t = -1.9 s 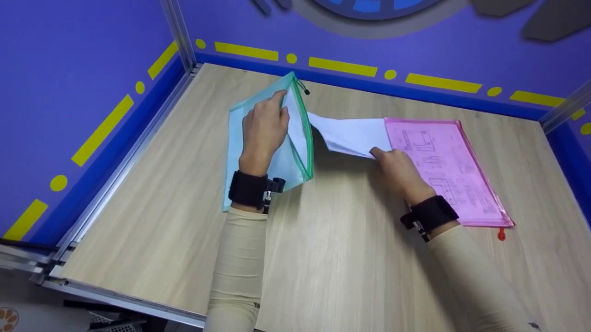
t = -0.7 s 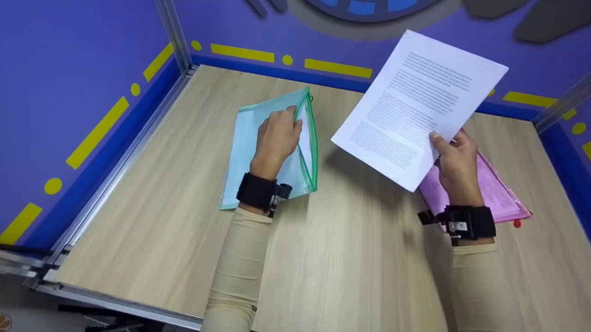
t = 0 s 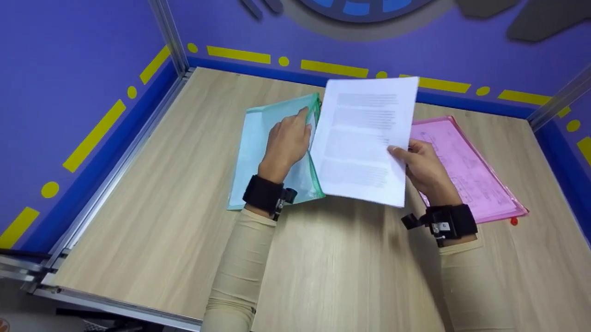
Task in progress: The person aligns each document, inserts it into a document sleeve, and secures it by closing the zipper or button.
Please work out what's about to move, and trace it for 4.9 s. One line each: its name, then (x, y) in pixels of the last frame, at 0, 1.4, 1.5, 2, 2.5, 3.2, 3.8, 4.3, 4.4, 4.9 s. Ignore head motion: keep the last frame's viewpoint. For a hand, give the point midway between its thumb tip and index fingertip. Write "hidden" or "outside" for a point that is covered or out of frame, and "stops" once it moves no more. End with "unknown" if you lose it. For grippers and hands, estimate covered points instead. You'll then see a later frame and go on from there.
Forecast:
green zipper document sleeve: (277, 152) (284, 159) (284, 160) (292, 158) (285, 151) (281, 153) stops
white printed document: (364, 140) (370, 152) (370, 151) (374, 143) (392, 151) (369, 147) (365, 142) (361, 143) (358, 144) (349, 157)
left hand: (313, 120) (331, 130) (332, 131) (337, 134) (323, 123) (322, 140) (326, 140) (326, 137) (325, 137) (328, 131)
right hand: (391, 147) (393, 156) (393, 156) (400, 149) (420, 150) (397, 150) (393, 150) (385, 151) (380, 153) (375, 160)

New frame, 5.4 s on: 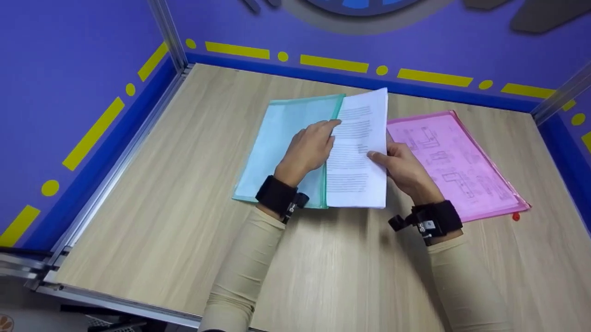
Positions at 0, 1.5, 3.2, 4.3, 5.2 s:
green zipper document sleeve: (290, 150) (313, 160) (350, 117) (363, 141) (358, 143)
white printed document: (344, 151) (318, 160) hidden hidden hidden
left hand: (340, 132) (359, 133) (347, 113) (351, 130) (337, 119)
right hand: (369, 154) (375, 122) (368, 116) (372, 144) (381, 141)

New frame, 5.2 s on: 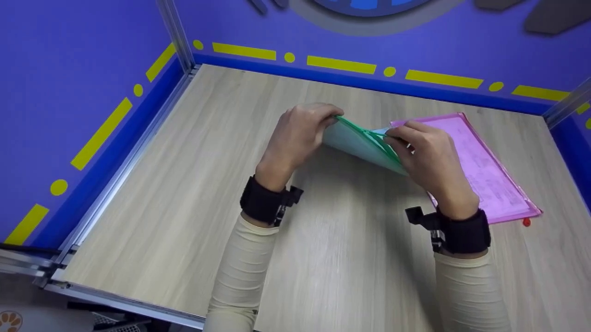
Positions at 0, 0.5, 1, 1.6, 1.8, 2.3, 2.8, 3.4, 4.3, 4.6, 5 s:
green zipper document sleeve: (365, 146) (363, 144) (362, 142) (360, 139) (356, 136) (353, 133) (349, 130) (348, 137) (348, 144) (346, 142) (340, 141)
left hand: (343, 121) (339, 120) (336, 119) (329, 115) (325, 112) (317, 106) (304, 103) (298, 113) (349, 146) (343, 144) (336, 141)
right hand: (389, 144) (391, 143) (396, 142) (400, 141) (400, 141) (405, 139) (407, 135) (399, 136) (389, 147) (394, 145) (395, 144)

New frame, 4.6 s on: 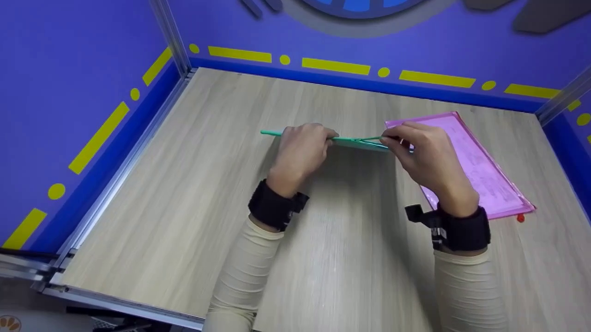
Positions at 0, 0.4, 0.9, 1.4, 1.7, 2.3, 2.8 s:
green zipper document sleeve: (340, 142) (334, 141) (333, 140) (332, 138) (331, 138) (330, 132) hidden
left hand: (338, 143) (330, 141) (327, 140) (323, 138) (321, 139) (320, 131) unknown
right hand: (387, 144) (388, 143) (400, 136) (416, 129) (421, 126) (450, 109) unknown

